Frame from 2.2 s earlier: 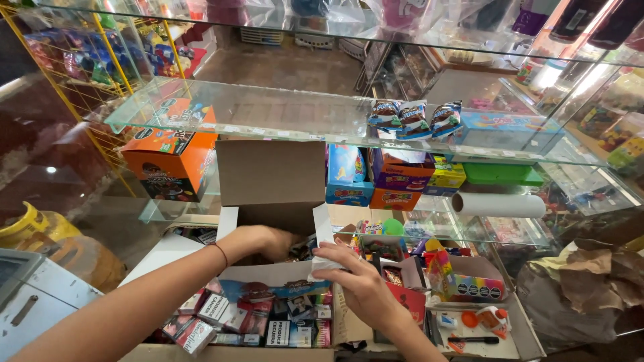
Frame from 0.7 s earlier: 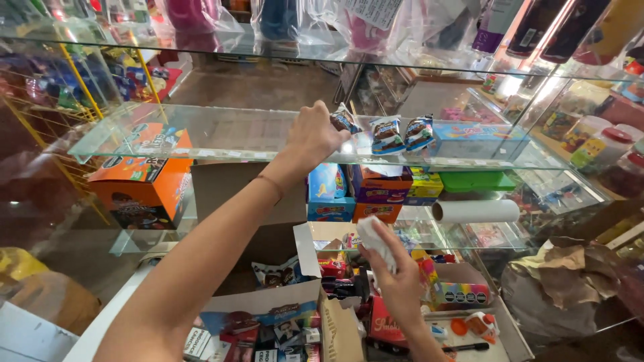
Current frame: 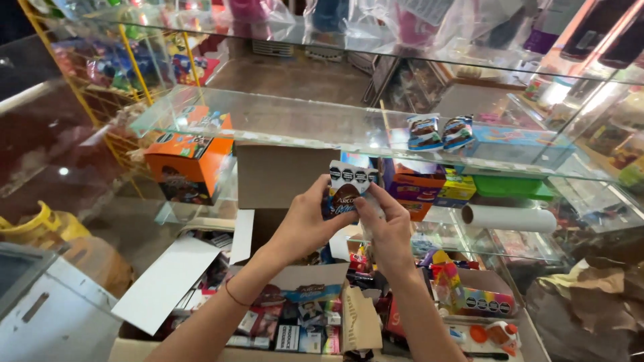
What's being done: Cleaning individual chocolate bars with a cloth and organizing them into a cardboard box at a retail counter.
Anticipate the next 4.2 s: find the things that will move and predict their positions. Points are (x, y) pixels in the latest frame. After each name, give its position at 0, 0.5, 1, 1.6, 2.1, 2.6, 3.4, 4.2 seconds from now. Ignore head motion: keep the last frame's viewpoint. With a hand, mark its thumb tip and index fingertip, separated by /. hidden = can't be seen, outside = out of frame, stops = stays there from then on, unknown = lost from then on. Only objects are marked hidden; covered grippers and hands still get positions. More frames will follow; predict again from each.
blue and white chocolate packet: (348, 191) (334, 212) (330, 202) (325, 198) (314, 203) (328, 210) (346, 205) (342, 212)
white cleaning cloth: (371, 208) (320, 193) (375, 183) (314, 230) (324, 242) (336, 191) (340, 218) (332, 211)
left hand: (361, 218)/(347, 189) (357, 225)/(349, 192) (340, 195)/(339, 187) (312, 169)/(344, 201) (299, 173)/(337, 194) (310, 176)/(341, 179) (319, 182)/(337, 181) (337, 210)/(343, 196)
right hand: (359, 201)/(364, 181) (338, 195)/(317, 191) (399, 190)/(381, 175) (318, 252)/(305, 243) (334, 258)/(321, 257) (347, 227)/(340, 197) (346, 256)/(347, 225) (325, 258)/(333, 224)

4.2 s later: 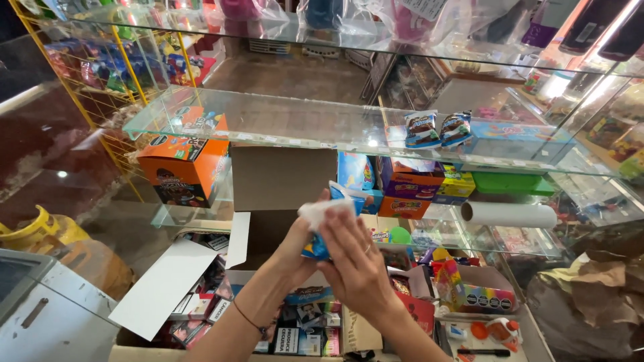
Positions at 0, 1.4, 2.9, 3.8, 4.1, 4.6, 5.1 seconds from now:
blue and white chocolate packet: (334, 213) (331, 200) (294, 250) (293, 248) (294, 250) (297, 249) hidden
white cleaning cloth: (324, 212) (317, 231) hidden hidden hidden hidden hidden
left hand: (330, 210)/(336, 195) (317, 184)/(336, 187) (277, 258)/(270, 242) (270, 263)/(261, 262) (275, 264)/(268, 263) (285, 259)/(280, 257) (413, 170)/(423, 131)
right hand: (318, 260)/(325, 225) (325, 263)/(314, 251) (323, 258)/(309, 257) stops

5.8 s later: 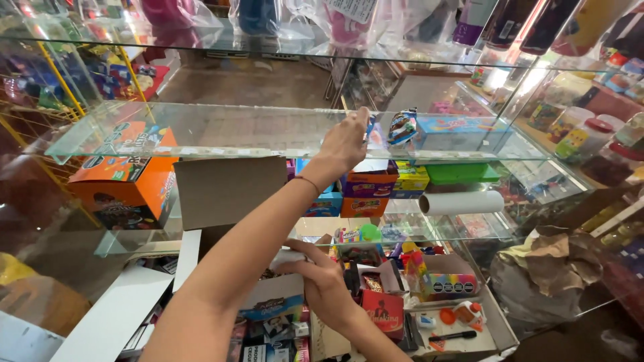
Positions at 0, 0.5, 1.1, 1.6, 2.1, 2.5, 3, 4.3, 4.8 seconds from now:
blue and white chocolate packet: (369, 129) (290, 153) (242, 201) (260, 198) (280, 210) (278, 213) (280, 221) (286, 203) (281, 219)
white cleaning cloth: (286, 260) (326, 223) (261, 195) (235, 239) (268, 257) (286, 258) (290, 209) (310, 204) (316, 203)
left hand: (355, 141)/(365, 128) (310, 163)/(306, 150) (242, 187)/(265, 175) (257, 185)/(274, 179) (273, 197)/(294, 189) (270, 198)/(294, 190) (274, 199)/(292, 189) (304, 214)/(303, 188) (308, 241)/(285, 185)
right hand: (303, 262)/(278, 267) (337, 233)/(330, 211) (259, 238)/(249, 203) (248, 263)/(228, 259) (284, 273)/(270, 272) (300, 270)/(295, 268) (308, 235)/(285, 225) (293, 210)/(291, 186) (307, 212)/(316, 195)

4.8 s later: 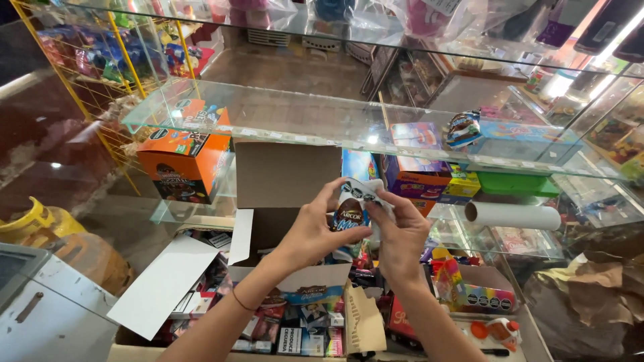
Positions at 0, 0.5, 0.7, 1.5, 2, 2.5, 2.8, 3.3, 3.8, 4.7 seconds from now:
blue and white chocolate packet: (350, 208) (337, 211) (337, 208) (338, 203) (338, 206) (337, 214) (343, 223) (317, 210) (302, 234) hidden
white cleaning cloth: (376, 196) (337, 190) (349, 193) (342, 222) (316, 246) (358, 239) (357, 199) (338, 239) (329, 250) (357, 235)
left hand: (369, 233)/(347, 174) (370, 228)/(365, 197) (359, 232)/(352, 203) (334, 185)/(349, 189) (336, 191)/(347, 191) (340, 202)/(348, 197) (336, 191)/(347, 193) (332, 210)/(323, 198) (286, 243)/(296, 235) (280, 235)/(277, 237)
right hand: (365, 204)/(377, 189) (354, 208)/(333, 204) (372, 215)/(347, 210) (356, 247)/(342, 233) (326, 266)/(312, 255) (371, 259)/(357, 253) (380, 226)/(356, 212) (362, 254)/(344, 251) (350, 256)/(330, 248) (378, 237)/(357, 238)

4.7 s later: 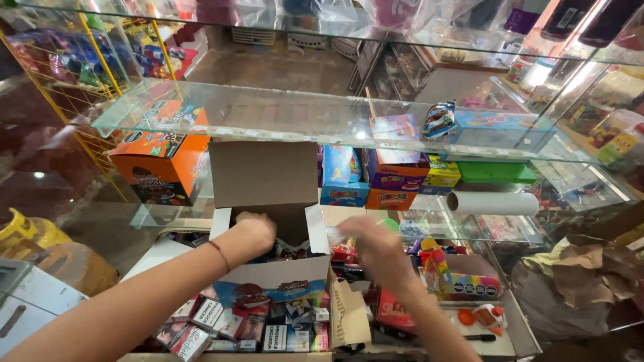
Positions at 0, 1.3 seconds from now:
blue and white chocolate packet: (439, 120) (316, 174)
left hand: (266, 236)/(263, 238) (317, 164)/(326, 164)
right hand: (358, 232)/(338, 234) (364, 228)/(348, 205)

